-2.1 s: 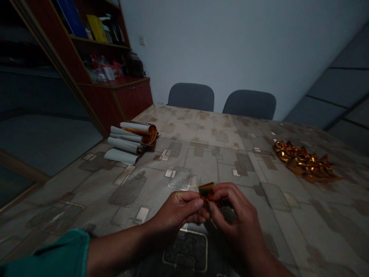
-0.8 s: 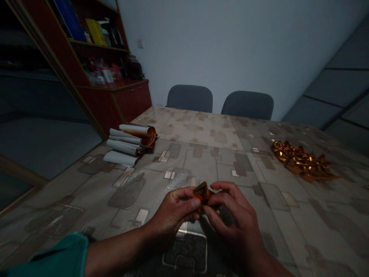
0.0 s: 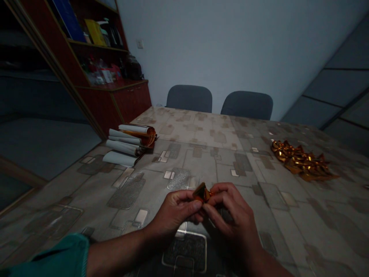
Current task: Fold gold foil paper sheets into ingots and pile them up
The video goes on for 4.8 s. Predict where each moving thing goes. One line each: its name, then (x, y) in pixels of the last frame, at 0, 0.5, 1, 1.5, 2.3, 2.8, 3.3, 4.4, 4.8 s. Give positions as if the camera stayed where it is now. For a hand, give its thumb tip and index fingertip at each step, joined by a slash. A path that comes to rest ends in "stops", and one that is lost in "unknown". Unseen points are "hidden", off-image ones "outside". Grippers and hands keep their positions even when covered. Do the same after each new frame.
gold foil paper ingot: (202, 194) (203, 194) (203, 196) (204, 204) (202, 212) (206, 215) (204, 215) (202, 216) (202, 197)
left hand: (204, 203)/(203, 206) (205, 202)/(205, 208) (201, 201)/(204, 202) (202, 207)/(210, 205) (200, 211)/(207, 214) (201, 215)/(209, 220) (205, 209)/(203, 214) (208, 220)/(204, 214) (200, 199)/(204, 194)
right hand: (208, 202)/(210, 210) (207, 202)/(212, 210) (208, 209)/(204, 205) (202, 219)/(201, 207) (216, 203)/(212, 207) (208, 216)/(204, 213) (201, 212)/(207, 212) (202, 208)/(206, 214) (202, 215)/(203, 196)

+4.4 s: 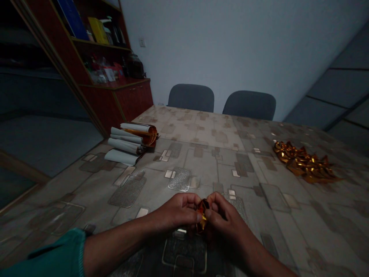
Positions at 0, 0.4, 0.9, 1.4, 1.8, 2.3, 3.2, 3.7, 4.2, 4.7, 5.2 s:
gold foil paper ingot: (202, 216) (203, 197) (209, 201) (203, 205) (204, 231) (202, 240) (206, 211) (203, 217) (203, 214) (203, 213) (203, 216)
left hand: (208, 220)/(205, 214) (201, 199)/(205, 194) (203, 208)/(205, 203) (199, 206)/(207, 204) (201, 224)/(208, 228) (197, 229)/(203, 235) (202, 211)/(206, 214) (199, 217)/(204, 217) (197, 213)/(207, 217) (202, 209)/(211, 222) unknown
right hand: (203, 208)/(206, 214) (203, 215)/(204, 196) (204, 212)/(202, 199) (210, 206)/(206, 204) (213, 214)/(206, 219) (203, 223)/(203, 231) (213, 202)/(205, 205) (207, 209)/(204, 224) (206, 212)/(198, 224) (209, 211)/(204, 222) (210, 214)/(201, 221)

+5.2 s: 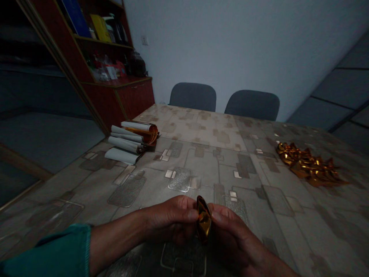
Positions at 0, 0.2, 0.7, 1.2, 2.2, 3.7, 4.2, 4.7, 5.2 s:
gold foil paper ingot: (204, 219) (203, 216) (202, 219) (205, 222) (201, 201) (200, 200) (199, 208) (200, 197) (204, 203)
right hand: (211, 216)/(201, 223) (209, 213)/(198, 218) (207, 215)/(199, 223) (208, 212)/(203, 225) (212, 205)/(205, 197) (210, 199)/(208, 198) (211, 200)/(206, 205) (214, 202)/(210, 193) (215, 200)/(207, 200)

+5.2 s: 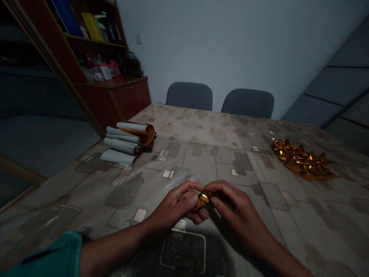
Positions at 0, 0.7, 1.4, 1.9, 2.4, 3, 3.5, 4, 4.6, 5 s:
gold foil paper ingot: (202, 201) (205, 201) (201, 208) (205, 211) (202, 205) (202, 202) (204, 192) (202, 194) (200, 193) (203, 198)
left hand: (203, 200)/(204, 194) (211, 212)/(197, 199) (200, 193)/(200, 196) (204, 207)/(209, 211) (199, 201)/(208, 208) (197, 197)/(208, 204) (199, 198)/(205, 198) (202, 198)/(203, 204) (202, 197)/(202, 201) (199, 197)/(203, 201)
right hand: (213, 198)/(205, 198) (206, 208)/(198, 198) (207, 203)/(202, 199) (209, 205)/(203, 200) (210, 208)/(205, 195) (208, 212)/(201, 191) (208, 199)/(207, 190) (206, 202)/(204, 201) (204, 203)/(200, 206) (203, 215)/(202, 204)

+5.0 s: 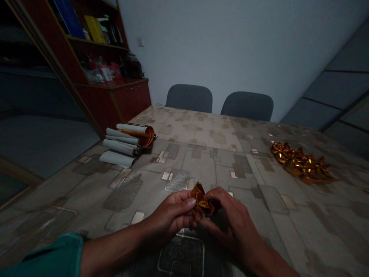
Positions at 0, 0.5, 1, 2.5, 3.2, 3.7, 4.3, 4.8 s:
gold foil paper ingot: (202, 201) (201, 204) (203, 203) (285, 174) (278, 163) (273, 160) (270, 155) (269, 153)
left hand: (198, 200)/(202, 204) (200, 205)/(208, 207) (200, 203)/(204, 207) (200, 205)/(201, 207) (198, 207)/(200, 209) (198, 207)/(200, 211) stops
right hand: (202, 218)/(201, 207) (200, 222)/(201, 214) (201, 223)/(202, 207) (281, 176)/(280, 172) (275, 164)/(278, 164) (272, 166)/(276, 164) (264, 157)/(264, 157) (261, 158)/(263, 161)

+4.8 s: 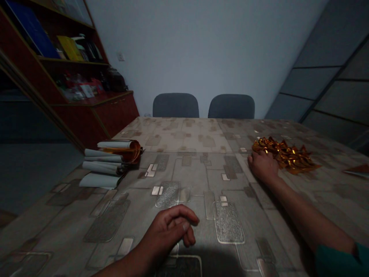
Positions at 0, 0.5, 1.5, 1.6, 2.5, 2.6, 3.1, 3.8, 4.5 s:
gold foil sheet with white back: (115, 144) (115, 144) (119, 144) (117, 144) (116, 143) (119, 142) (149, 175) (199, 192) (206, 209)
left hand: (192, 222)/(196, 224) (193, 221)/(196, 223) (105, 148)/(115, 144) (99, 141)/(107, 146) (105, 138)/(97, 140) (105, 142)/(104, 143) (132, 163)/(131, 167) (188, 209)/(173, 165) (181, 219)/(198, 212)
right hand: (250, 155)/(253, 158) (250, 155)/(253, 155) (208, 192)/(202, 201) (208, 192)/(202, 201) (207, 194)/(201, 199) (207, 193)/(201, 198) (208, 184)/(202, 177) (215, 189)/(213, 187) (236, 228)/(213, 231)

